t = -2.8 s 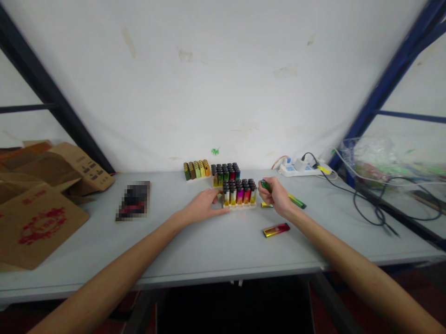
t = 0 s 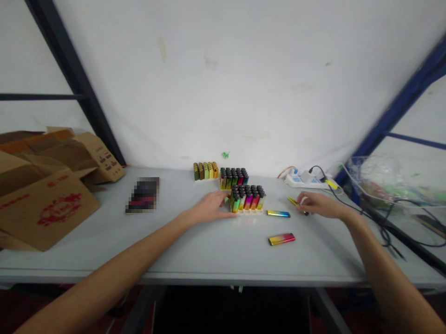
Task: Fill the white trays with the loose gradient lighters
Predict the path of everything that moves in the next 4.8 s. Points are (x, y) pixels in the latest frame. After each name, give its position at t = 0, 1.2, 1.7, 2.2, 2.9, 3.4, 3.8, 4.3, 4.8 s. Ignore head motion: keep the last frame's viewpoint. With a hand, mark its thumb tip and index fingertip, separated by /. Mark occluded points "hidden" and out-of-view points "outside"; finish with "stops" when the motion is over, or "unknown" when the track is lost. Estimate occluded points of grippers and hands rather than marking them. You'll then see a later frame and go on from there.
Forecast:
green-yellow gradient lighter: (298, 205) (272, 200) (265, 199) (264, 200) (265, 199) (253, 205) (247, 205) (243, 206) (242, 205)
right hand: (295, 208)/(298, 206) (262, 189)/(263, 199) (260, 186)/(263, 205) (258, 190)/(261, 205) (260, 188)/(263, 206) (248, 201)/(243, 198) (246, 203)/(250, 199) (241, 204)/(245, 203) (239, 206)/(248, 208)

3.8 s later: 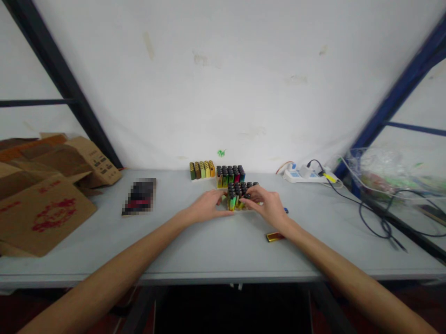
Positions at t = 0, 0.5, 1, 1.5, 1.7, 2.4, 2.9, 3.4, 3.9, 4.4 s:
red-yellow gradient lighter: (276, 237) (276, 237) (276, 237) (276, 237) (276, 237) (278, 188) (266, 187) (259, 193) stops
right hand: (242, 200)/(246, 196) (237, 201)/(242, 200) (235, 203)/(246, 205) (271, 212)/(271, 204) (280, 243)/(270, 212) (278, 192)/(274, 188) (262, 178)/(266, 186) (254, 187)/(258, 197) (252, 190)/(258, 202) (249, 193)/(250, 198)

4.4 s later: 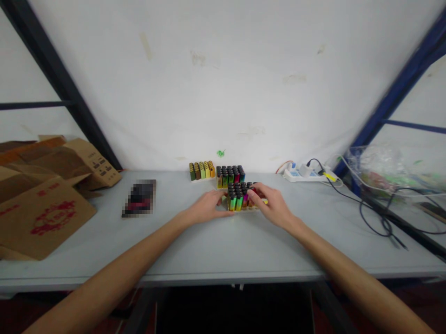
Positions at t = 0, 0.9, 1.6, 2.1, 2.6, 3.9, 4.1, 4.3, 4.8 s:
red-yellow gradient lighter: (257, 195) (245, 202) stops
blue-yellow gradient lighter: hidden hidden (270, 204) (270, 201) (274, 181) (267, 186) (267, 184) (264, 188) (253, 201)
right hand: (249, 193)/(250, 198) (247, 202)/(242, 199) (266, 202)/(270, 197) (273, 205)/(275, 202) (272, 179)/(273, 183) (265, 176)/(265, 193) (267, 176)/(260, 184) (262, 183)/(259, 190) (256, 195)/(254, 193)

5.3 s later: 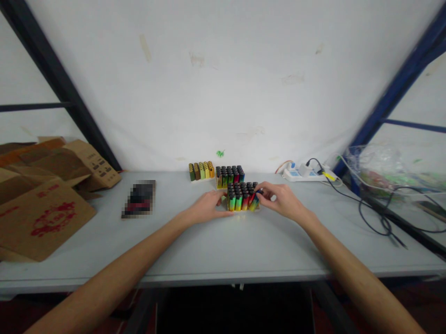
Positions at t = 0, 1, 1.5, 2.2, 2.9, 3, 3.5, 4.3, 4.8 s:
green-yellow gradient lighter: (232, 203) (232, 203) (228, 202) (222, 194) stops
green-yellow gradient lighter: (238, 203) (238, 203) (234, 202) (227, 193) stops
red-yellow gradient lighter: (245, 202) (245, 202) (240, 201) (234, 193) (233, 195) stops
blue-yellow gradient lighter: (254, 202) (252, 202) (247, 201) (240, 192) (240, 195) stops
white tray of gradient lighters: (243, 199) (243, 199) (239, 199) (233, 190) (232, 192) stops
left hand: (234, 214)/(229, 198) (234, 214)/(229, 199) (228, 213)/(224, 200) (225, 204)/(222, 178) (223, 205)/(223, 177) (224, 206)/(224, 177) (225, 207)/(225, 180) (226, 207)/(226, 190) (226, 206)/(225, 188)
right hand: (258, 197)/(254, 192) (257, 188)/(263, 193) (250, 213)/(246, 191) (239, 205)/(237, 181) (237, 206)/(240, 190) (237, 206)/(242, 190) (240, 208)/(243, 188) stops

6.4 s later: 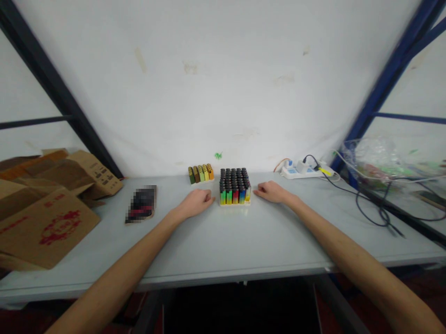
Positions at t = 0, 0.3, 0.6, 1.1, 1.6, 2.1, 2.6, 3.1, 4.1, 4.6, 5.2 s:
red-yellow gradient lighter: (236, 196) (236, 196) (236, 196) (236, 196) (236, 196) (236, 196) (236, 194) (239, 206) hidden hidden hidden
blue-yellow gradient lighter: (242, 196) (242, 196) (242, 196) (242, 196) (242, 196) (242, 196) (242, 194) (245, 205) hidden hidden hidden
white tray of gradient lighters: (235, 193) (235, 193) (235, 193) (235, 193) (235, 193) (235, 193) (235, 193) (237, 200) (242, 204) (255, 201) (269, 192)
left hand: (213, 198)/(206, 204) (214, 199)/(207, 205) (214, 199)/(207, 204) (214, 199)/(207, 204) (214, 199)/(207, 204) (216, 186)/(216, 193) (229, 208)/(224, 186) (231, 214)/(227, 192) (238, 217)/(231, 194) (236, 213)/(235, 192) (234, 210)/(235, 200)
right hand: (255, 191)/(262, 197) (255, 191)/(261, 197) (255, 191)/(261, 197) (255, 191)/(261, 196) (255, 192)/(261, 197) (252, 179)/(249, 177) (235, 199)/(231, 185) (234, 200)/(233, 190) (228, 208)/(230, 191) (237, 192)/(245, 182) (254, 177)/(263, 183)

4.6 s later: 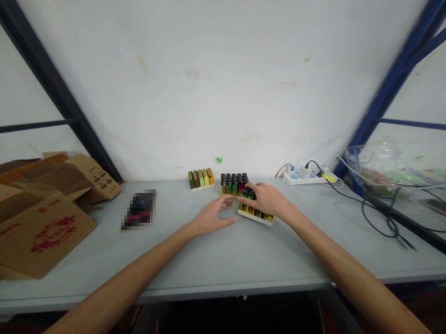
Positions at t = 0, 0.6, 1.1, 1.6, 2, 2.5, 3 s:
white tray of gradient lighters: (256, 208) (270, 198) (268, 204) (268, 205) (271, 204) stops
left hand: (237, 220)/(236, 199) (235, 217)/(235, 207) (235, 218)/(236, 209) (243, 224)/(243, 199) (278, 223)/(259, 186) stops
right hand: (238, 198)/(246, 188) (256, 183)/(265, 189) (259, 185)/(266, 198) (259, 184)/(267, 197) (260, 184)/(268, 194) (262, 186)/(270, 190) (263, 180)/(262, 182)

